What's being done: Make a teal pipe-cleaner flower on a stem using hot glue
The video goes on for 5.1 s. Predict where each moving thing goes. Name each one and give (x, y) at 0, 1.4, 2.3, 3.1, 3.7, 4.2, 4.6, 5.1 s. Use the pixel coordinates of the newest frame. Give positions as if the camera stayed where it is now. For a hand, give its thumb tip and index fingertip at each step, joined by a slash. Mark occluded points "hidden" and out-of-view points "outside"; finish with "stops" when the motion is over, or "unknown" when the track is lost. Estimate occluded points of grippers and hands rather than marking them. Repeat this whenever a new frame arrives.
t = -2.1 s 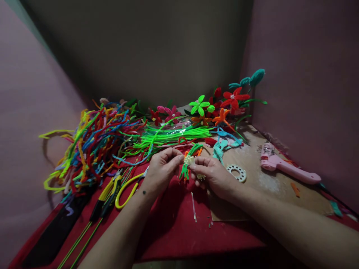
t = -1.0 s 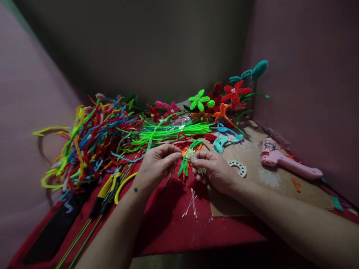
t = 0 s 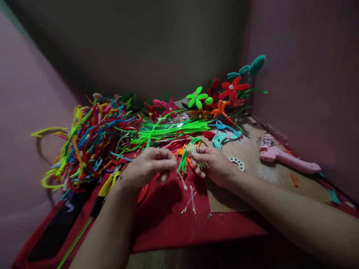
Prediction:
large bundle of cream stamens: (192, 151) (190, 152) (195, 148) (195, 147) (196, 147) (195, 148) (192, 153) (187, 172)
small bunch of white stamens: (191, 200) (191, 200) (191, 200) (193, 198) (193, 186) (192, 186) (187, 198) (187, 198)
left hand: (177, 163)/(174, 168) (179, 151)/(175, 156) (192, 184)/(186, 190) (192, 195)/(187, 201) (193, 187)/(187, 196) (195, 187)/(188, 196) (188, 164)/(187, 165) (183, 162)/(184, 166)
right hand: (190, 155)/(192, 157) (188, 158)/(191, 159) (192, 152)/(191, 157) (193, 153)/(193, 155) (195, 151)/(193, 154) (194, 152)/(194, 154) (193, 158)/(190, 157) (186, 169)/(180, 173)

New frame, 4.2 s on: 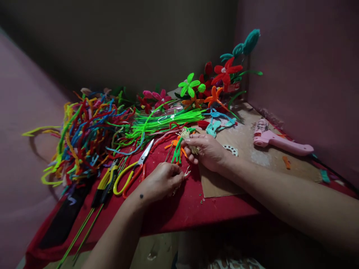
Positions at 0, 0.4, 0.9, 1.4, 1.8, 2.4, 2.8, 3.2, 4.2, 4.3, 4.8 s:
large bundle of cream stamens: (186, 137) (182, 143) (177, 162) hidden hidden hidden hidden hidden hidden hidden hidden
small bunch of white stamens: (186, 175) (181, 186) (181, 186) (181, 186) (181, 186) (181, 186) (189, 179) (174, 149) (184, 152) (183, 152) (182, 158)
left hand: (188, 175)/(181, 185) (178, 154)/(178, 155) (173, 152)/(174, 156) (123, 136)/(120, 139) (124, 137)/(119, 135) (166, 170)/(166, 173) (184, 184)/(181, 187) (175, 150)/(170, 160) (184, 146)/(180, 156) (182, 144)/(181, 150) (177, 143)/(184, 139)
right hand: (184, 141)/(184, 144) (183, 147)/(181, 147) (175, 159)/(170, 163) (176, 157)/(173, 159) (176, 156)/(173, 157) (180, 147)/(178, 150) (181, 148)/(179, 149) (182, 143)/(181, 145) (180, 142)/(182, 144) (179, 142)/(182, 146) (176, 151)/(177, 155)

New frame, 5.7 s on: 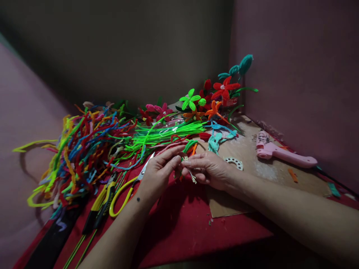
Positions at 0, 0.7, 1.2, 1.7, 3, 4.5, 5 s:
left hand: (182, 158)/(188, 150) (185, 160)/(193, 156) (186, 161)/(194, 159) (183, 156)/(187, 157) (189, 161)/(188, 169) (184, 163)/(183, 167) (184, 161)/(183, 165)
right hand: (184, 162)/(184, 169) (185, 163)/(185, 168) (185, 164)/(186, 169) (187, 154)/(186, 158) (186, 156)/(184, 161) (183, 169)/(183, 179) (183, 169)/(185, 179)

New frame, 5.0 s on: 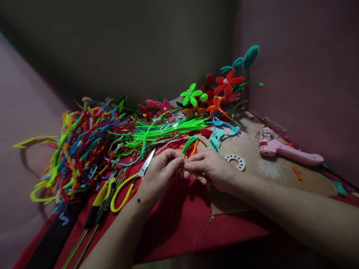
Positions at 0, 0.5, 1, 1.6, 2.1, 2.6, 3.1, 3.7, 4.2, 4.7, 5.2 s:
small bunch of white stamens: (186, 162) (190, 166) (191, 168) (191, 168) (190, 167) (189, 169) (190, 171) (190, 171) (187, 169) stops
left hand: (184, 158)/(184, 162) (184, 159)/(189, 154) (184, 159)/(188, 158) (187, 162)/(187, 161) (184, 157)/(185, 157) (185, 159)/(186, 161) (187, 160)/(186, 165) (188, 161)/(187, 164) (186, 157)/(185, 162) (186, 159)/(186, 159) (185, 157)/(185, 158)

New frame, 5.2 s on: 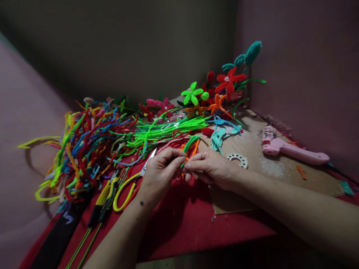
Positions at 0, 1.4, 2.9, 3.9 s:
small bunch of white stamens: (187, 167) (191, 159) (218, 177) (193, 223)
green pipe-cleaner leaf: (188, 142) (188, 142) (177, 142) (191, 146)
left hand: (186, 157)/(186, 158) (192, 161)/(192, 166) (177, 158)/(174, 165) (184, 159)/(183, 159)
right hand: (184, 166)/(188, 178) (189, 156)/(190, 155) (217, 176)/(217, 180) (193, 232)/(192, 227)

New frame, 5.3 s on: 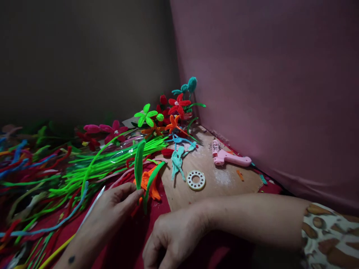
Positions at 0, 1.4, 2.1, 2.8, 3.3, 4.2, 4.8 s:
green pipe-cleaner leaf: (139, 163) (143, 185) stops
pack of bright green pipe cleaners: (112, 164) (112, 164) (116, 156) (116, 151) (113, 150) (117, 158) (117, 158)
pale pink pipe cleaner: (126, 174) (126, 174) (148, 160) (146, 144) (137, 142) (126, 173) (126, 173)
left hand: (148, 192)/(143, 198) (143, 196)/(142, 194) (137, 166)/(145, 162) (118, 155)/(127, 149) (107, 152)/(120, 144) (81, 200)/(90, 203) (65, 196)/(84, 180)

